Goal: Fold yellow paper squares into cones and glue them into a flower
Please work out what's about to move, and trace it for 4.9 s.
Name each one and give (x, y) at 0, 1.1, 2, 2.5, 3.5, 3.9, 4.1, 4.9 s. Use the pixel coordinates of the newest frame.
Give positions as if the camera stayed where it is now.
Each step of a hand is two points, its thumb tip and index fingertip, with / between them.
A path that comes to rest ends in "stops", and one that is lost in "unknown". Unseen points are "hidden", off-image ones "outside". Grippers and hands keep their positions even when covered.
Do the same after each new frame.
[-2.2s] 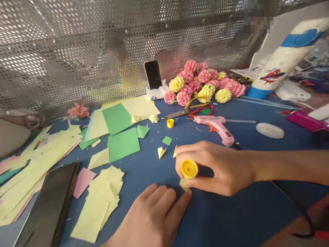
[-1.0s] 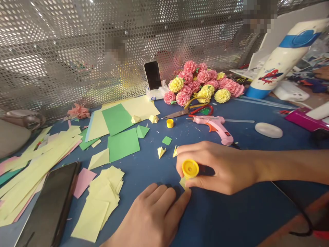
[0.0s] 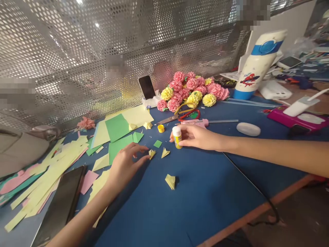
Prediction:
folded yellow paper cone: (152, 154) (154, 162) (153, 166) (154, 166) (152, 162) (158, 163) (158, 167) (162, 171)
left hand: (149, 155)/(149, 152) (161, 166)/(154, 153) (160, 166)/(153, 161) (161, 165)/(153, 162) (156, 164)/(152, 162) (160, 168)/(156, 167) (162, 168)/(158, 168) (169, 174)/(158, 170)
right hand: (178, 146)/(173, 136) (157, 161)/(159, 162) (159, 166)/(161, 168) (155, 168)/(160, 163) (157, 160)/(159, 158) (159, 164)/(160, 163) (159, 166)/(158, 166) (158, 166)/(168, 168)

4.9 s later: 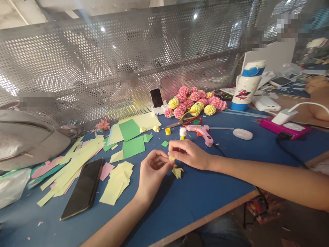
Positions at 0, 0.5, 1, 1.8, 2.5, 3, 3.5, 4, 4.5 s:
stack of yellow paper cones: (177, 172) (177, 172) (177, 172) (167, 159) (160, 156) (161, 156) (163, 157) stops
folded yellow paper cone: (171, 158) (168, 155) (166, 152) (171, 155) (171, 153) (170, 155) stops
left hand: (177, 161)/(167, 159) (177, 161)/(167, 159) (169, 155)/(162, 145) (171, 164)/(170, 158) (160, 157)/(162, 153) (159, 158)/(162, 154) (161, 158)/(165, 156) stops
right hand: (168, 154)/(175, 158) (170, 158)/(180, 162) (169, 159)/(166, 154) (172, 163)/(173, 155) (171, 159)/(171, 155) (171, 162)/(171, 155) (172, 162)/(171, 157) (173, 161)/(171, 156) (171, 161)/(173, 154)

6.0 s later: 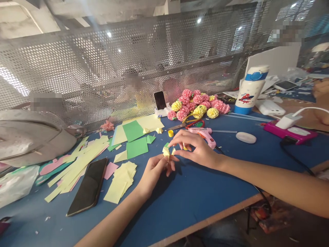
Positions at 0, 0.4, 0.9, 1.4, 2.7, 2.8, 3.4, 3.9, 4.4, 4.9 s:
stack of yellow paper cones: (168, 152) (170, 155) (170, 156) (170, 157) (169, 155) (169, 155) (167, 155) (172, 162) stops
left hand: (169, 155)/(176, 165) (174, 156)/(182, 164) (176, 156)/(179, 166) (175, 157)/(177, 168) (177, 159)/(180, 163) (177, 159)/(181, 164) (173, 158)/(178, 162) (169, 163)/(178, 161) stops
right hand: (174, 152)/(171, 148) (174, 154)/(170, 154) (173, 153)/(172, 155) (173, 156)/(172, 158) (174, 158)/(173, 158) (174, 159)/(174, 159) (180, 162)/(170, 158) (174, 161)/(173, 159) (173, 163)/(170, 159) (172, 162)/(172, 164)

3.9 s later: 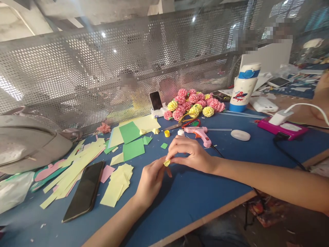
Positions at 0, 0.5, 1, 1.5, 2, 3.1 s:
stack of yellow paper cones: (167, 163) (167, 162) (167, 164) (168, 161) (168, 161) (170, 169)
left hand: (165, 164)/(173, 161) (166, 163)/(173, 163) (167, 163)/(173, 165) (170, 164)/(175, 170) (170, 164)/(176, 175) (164, 162)/(166, 169)
right hand: (169, 162)/(167, 161) (168, 164)/(165, 161) (166, 164)/(167, 165) (166, 160)/(168, 161) (166, 162)/(166, 161) (168, 171)/(171, 171)

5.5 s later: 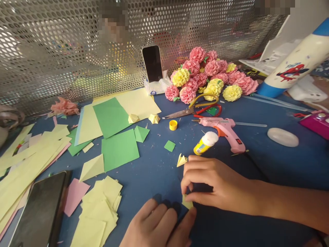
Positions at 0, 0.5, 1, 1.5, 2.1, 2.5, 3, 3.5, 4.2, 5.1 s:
yellow glue stick: (206, 143) (206, 143) (206, 143) (206, 143) (211, 187) (191, 189) (190, 191) (195, 187) (192, 195) (202, 194)
stack of yellow paper cones: (187, 202) (187, 205) (186, 201) (188, 204) (189, 205) (190, 210) (189, 208) (188, 207) hidden (187, 206)
right hand: (184, 194)/(189, 196) (186, 197)/(191, 206) (198, 216)/(195, 211) (210, 152)/(201, 135) (195, 202)/(190, 194) (170, 211)/(188, 189) (174, 198)/(193, 188) (180, 194)/(196, 185) (177, 199)/(194, 192) (184, 195)/(200, 191)

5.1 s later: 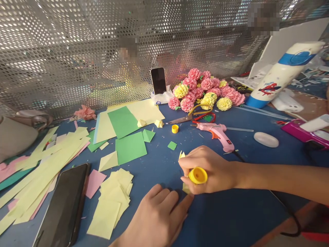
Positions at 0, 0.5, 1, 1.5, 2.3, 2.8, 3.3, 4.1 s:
yellow glue stick: (197, 176) (192, 168) (189, 167) (193, 165) (203, 160) (210, 148) (201, 142) (204, 142)
stack of yellow paper cones: (186, 188) (186, 188) (187, 188) (187, 188) (187, 188) (192, 190) (194, 193) (175, 181)
left hand: (187, 209)/(193, 195) (186, 209)/(193, 196) (186, 208)/(193, 196) (186, 209)/(193, 196) (188, 209)/(194, 195) (182, 194)/(186, 187) (194, 196)/(200, 193) (176, 187)/(181, 169)
right hand: (184, 179)/(196, 175) (180, 177)/(193, 172) (178, 176)/(191, 170) (180, 173)/(192, 169) (197, 161)/(191, 155) (214, 153)/(199, 146) (203, 150)/(195, 144) (196, 166)/(192, 158)

